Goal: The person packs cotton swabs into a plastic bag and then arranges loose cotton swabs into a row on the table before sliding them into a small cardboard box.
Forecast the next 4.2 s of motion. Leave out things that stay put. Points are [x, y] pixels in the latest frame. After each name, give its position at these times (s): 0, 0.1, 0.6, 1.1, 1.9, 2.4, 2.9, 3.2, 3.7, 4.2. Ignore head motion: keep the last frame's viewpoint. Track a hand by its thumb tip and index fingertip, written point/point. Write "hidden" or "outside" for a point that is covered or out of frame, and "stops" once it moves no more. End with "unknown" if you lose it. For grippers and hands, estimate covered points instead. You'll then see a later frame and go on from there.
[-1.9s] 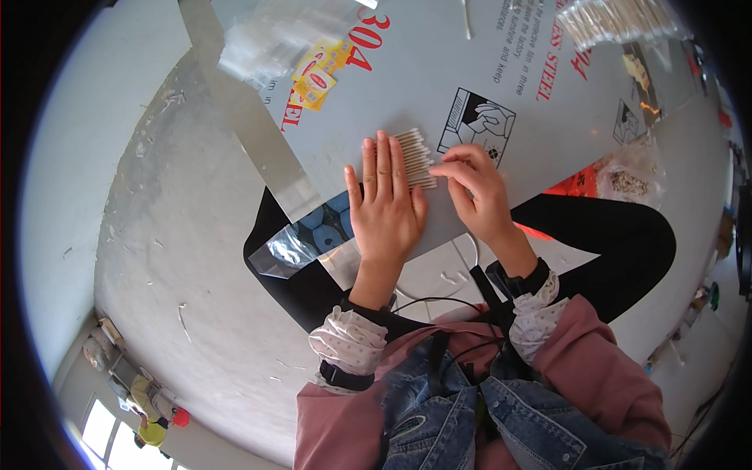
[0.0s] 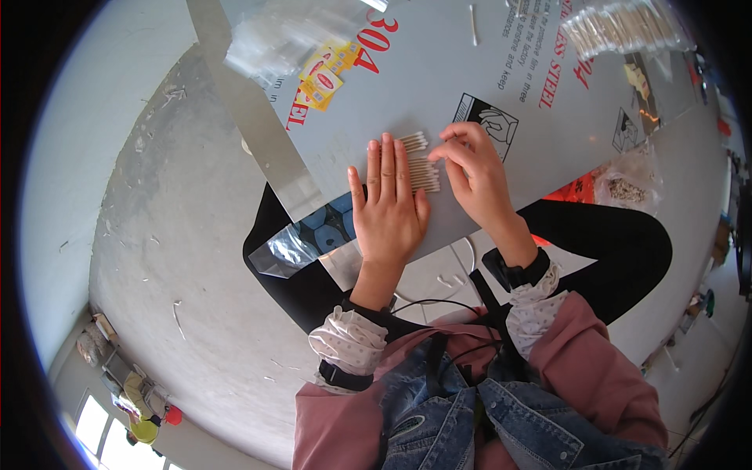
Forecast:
row of cotton swabs: [410, 166] [409, 166] [411, 172] [413, 179] [397, 184] [399, 176] [389, 177] [395, 175] stops
small bunch of cotton swabs: hidden hidden [400, 138] [424, 95] stops
right hand: [447, 157]/[435, 153] [445, 156]/[434, 150] [428, 140]/[413, 131] [454, 96]/[443, 81] [419, 142]/[422, 113] [391, 143]/[391, 107] [391, 141]/[382, 106] [389, 142]/[377, 109] [382, 149]/[365, 115] [383, 147]/[367, 113]

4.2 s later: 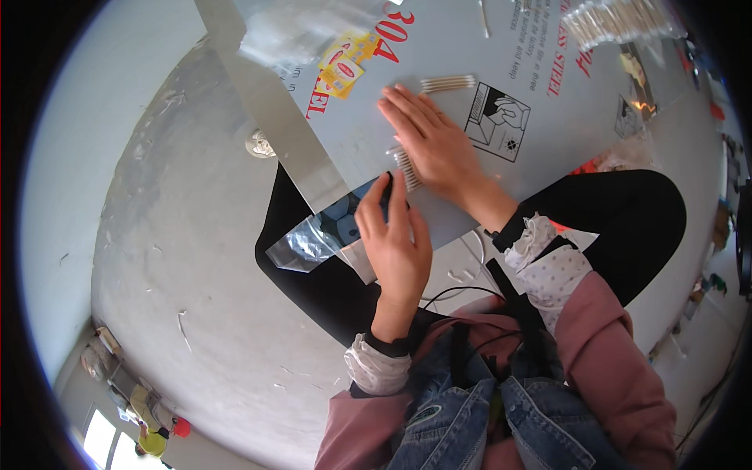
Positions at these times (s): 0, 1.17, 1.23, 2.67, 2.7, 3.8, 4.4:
left hand: [409, 210]/[401, 172] [392, 200]/[383, 171] [391, 193]/[391, 171] [295, 177]/[288, 174] [276, 179]/[271, 178] [432, 66]/[435, 62] [375, 56]/[370, 51]
right hand: [400, 136]/[385, 102] [405, 134]/[387, 103] [406, 133]/[387, 101] [401, 133]/[389, 95] [400, 133]/[388, 96] [387, 149]/[380, 118] [396, 138]/[384, 105]

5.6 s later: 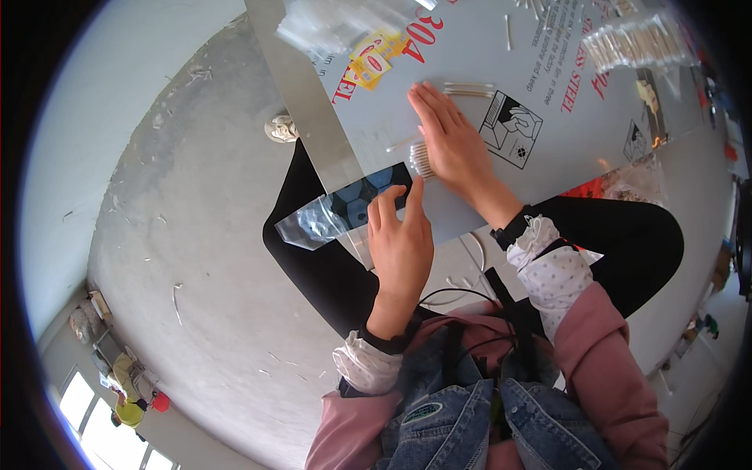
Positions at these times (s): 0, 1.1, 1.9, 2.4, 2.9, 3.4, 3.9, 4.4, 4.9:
left hand: [415, 211]/[418, 180] [411, 204]/[413, 173] [411, 198]/[412, 163] [409, 191]/[409, 158] [396, 143]/[401, 137] [376, 146]/[368, 112] [403, 154]/[385, 111] [433, 180]/[414, 136] [368, 197]/[320, 169]

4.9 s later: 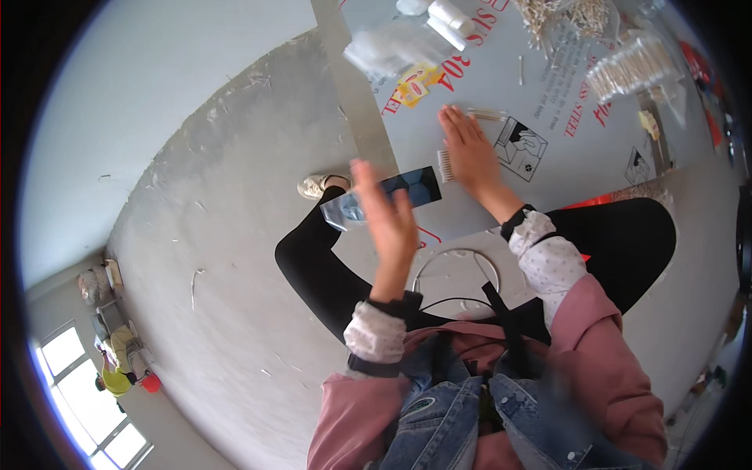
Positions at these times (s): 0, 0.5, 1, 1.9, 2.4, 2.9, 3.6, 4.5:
row of cotton swabs: [456, 164] [404, 182] [381, 193] [373, 196] [373, 197] [364, 205] [367, 199] [361, 204]
yellow paper label: hidden hidden hidden hidden hidden hidden [412, 86] [372, 191]
left hand: [400, 193]/[365, 162] [374, 222]/[366, 181] [378, 219]/[363, 167] [381, 217]/[356, 167] [383, 217]/[356, 167] [381, 219]/[360, 167] [382, 223]/[360, 167] [381, 219]/[368, 182]
right hand: [446, 139]/[441, 111] [414, 160]/[399, 133] [392, 173]/[374, 145] [382, 173]/[363, 147] [381, 173]/[361, 146] [366, 182]/[355, 152] [418, 95]/[434, 79] [400, 181]/[403, 175]

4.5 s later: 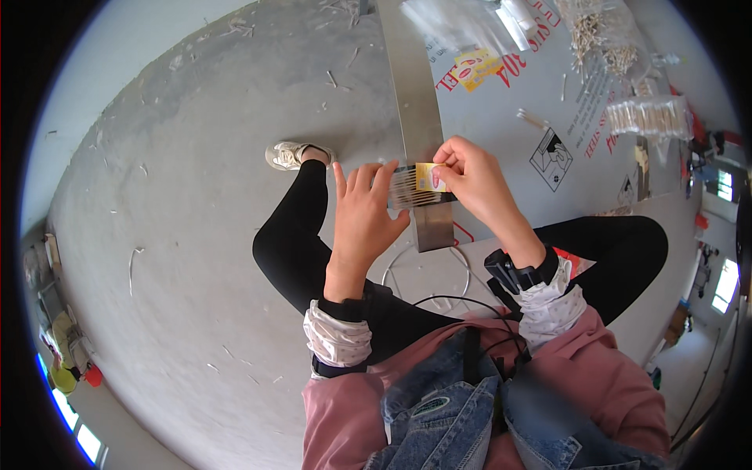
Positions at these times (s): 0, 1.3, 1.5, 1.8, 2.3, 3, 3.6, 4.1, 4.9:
row of cotton swabs: [405, 189] [409, 188] [409, 188] [409, 189] [408, 189] [434, 179] stops
small bunch of cotton swabs: [532, 119] [532, 119] [532, 119] [532, 119] [532, 119] [529, 124] [507, 153] [521, 155] hidden
yellow paper label: [431, 177] [420, 186] [420, 185] [419, 185] [409, 189] [434, 178] stops
handful of loose cotton swabs: hidden hidden hidden hidden hidden hidden [565, 52] [534, 114] [528, 144]
single cotton swab: [564, 86] [564, 86] [564, 86] [564, 86] [564, 86] [564, 86] [564, 86] [564, 86] [527, 61]
right hand: [435, 169]/[439, 162] [426, 172]/[429, 169] [426, 173]/[427, 170] [427, 172]/[427, 169] [419, 178]/[421, 171] [540, 133]/[542, 120] [558, 52]/[577, 58] [545, 125]/[549, 119] [524, 71]/[529, 70]

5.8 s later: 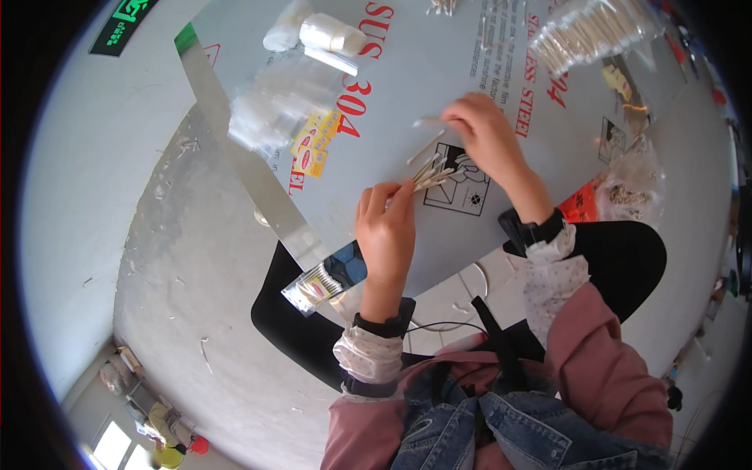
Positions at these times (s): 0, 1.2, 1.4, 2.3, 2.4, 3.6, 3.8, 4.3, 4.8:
handful of loose cotton swabs: [428, 176] [434, 173] [424, 173] [422, 184] [421, 185] [410, 180] [410, 182] [400, 168] [415, 165]
left hand: [409, 196]/[408, 182] [450, 196]/[410, 163] [430, 193]/[392, 159] [409, 198]/[391, 169] [395, 199]/[374, 172] [392, 196]/[381, 150] [394, 200]/[376, 152] [446, 138]/[396, 102] [441, 153]/[387, 127]
right hand: [459, 121]/[455, 118] [468, 159]/[457, 138] [468, 152]/[461, 128] [449, 169]/[440, 150] [454, 164]/[445, 146] [421, 190]/[429, 185] [426, 180]/[427, 176] [482, 155]/[481, 144] [483, 155]/[482, 148]

